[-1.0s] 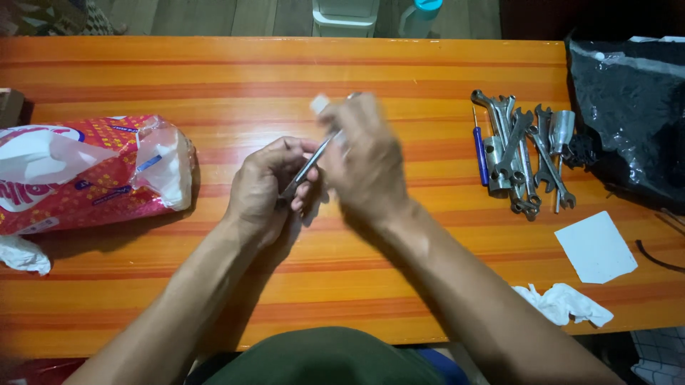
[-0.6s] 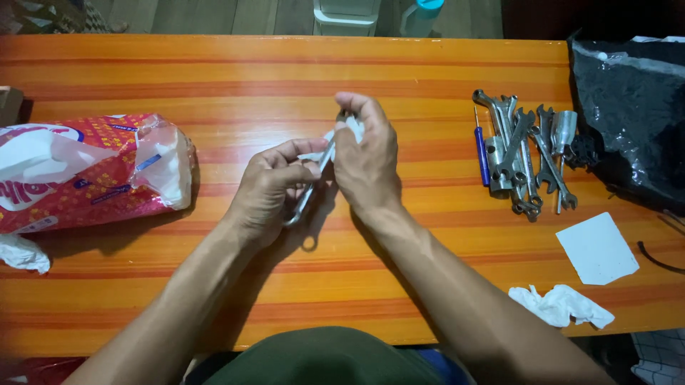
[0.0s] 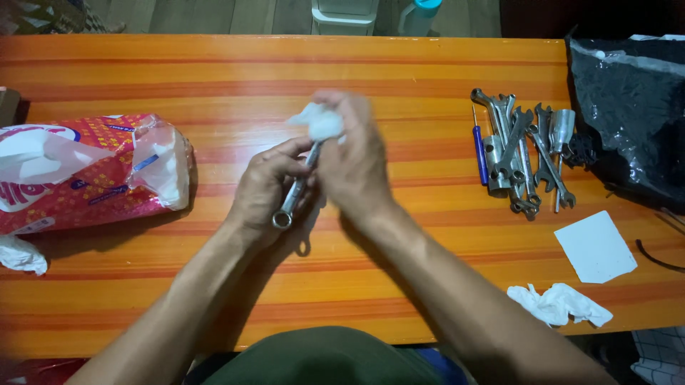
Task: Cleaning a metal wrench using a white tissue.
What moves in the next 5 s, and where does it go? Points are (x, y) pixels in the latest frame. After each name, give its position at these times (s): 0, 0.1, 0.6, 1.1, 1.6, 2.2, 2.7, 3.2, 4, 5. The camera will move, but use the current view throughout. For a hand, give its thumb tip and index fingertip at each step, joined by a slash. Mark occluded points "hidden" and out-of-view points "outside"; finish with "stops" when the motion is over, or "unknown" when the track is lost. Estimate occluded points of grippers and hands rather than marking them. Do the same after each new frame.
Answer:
silver combination wrench: (306, 167) (295, 167) (302, 163) (294, 170) (289, 144) (292, 158) (289, 163) (292, 179) (288, 167) (297, 159)
white tissue: (320, 122) (290, 141) (333, 116) (311, 133) (269, 197) (289, 160) (299, 141) (277, 130) (304, 144) (318, 113)
left hand: (303, 165)/(327, 144) (275, 136)/(303, 142) (301, 147)/(321, 134) (291, 142)/(311, 127) (250, 105)/(313, 115) (263, 90)/(335, 133) (258, 102)/(305, 147) (263, 107)/(300, 135) (260, 123)/(278, 159) (270, 129)/(309, 147)
right hand: (334, 139)/(323, 100) (315, 158)/(296, 124) (335, 119)/(334, 93) (310, 141)/(305, 126) (299, 186)/(276, 172) (297, 196)/(277, 177) (316, 150)/(303, 125) (302, 148)/(276, 130) (314, 157)/(307, 139) (335, 125)/(316, 116)

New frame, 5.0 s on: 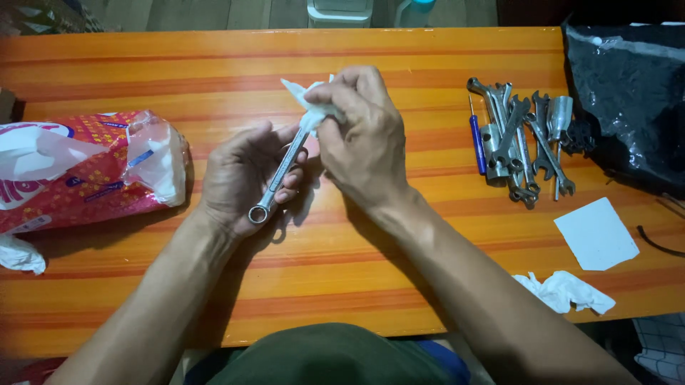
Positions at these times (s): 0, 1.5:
white tissue: (314, 104) (271, 158)
left hand: (265, 121)/(305, 138) (254, 105)/(305, 134)
right hand: (331, 116)/(312, 107) (296, 169)/(274, 153)

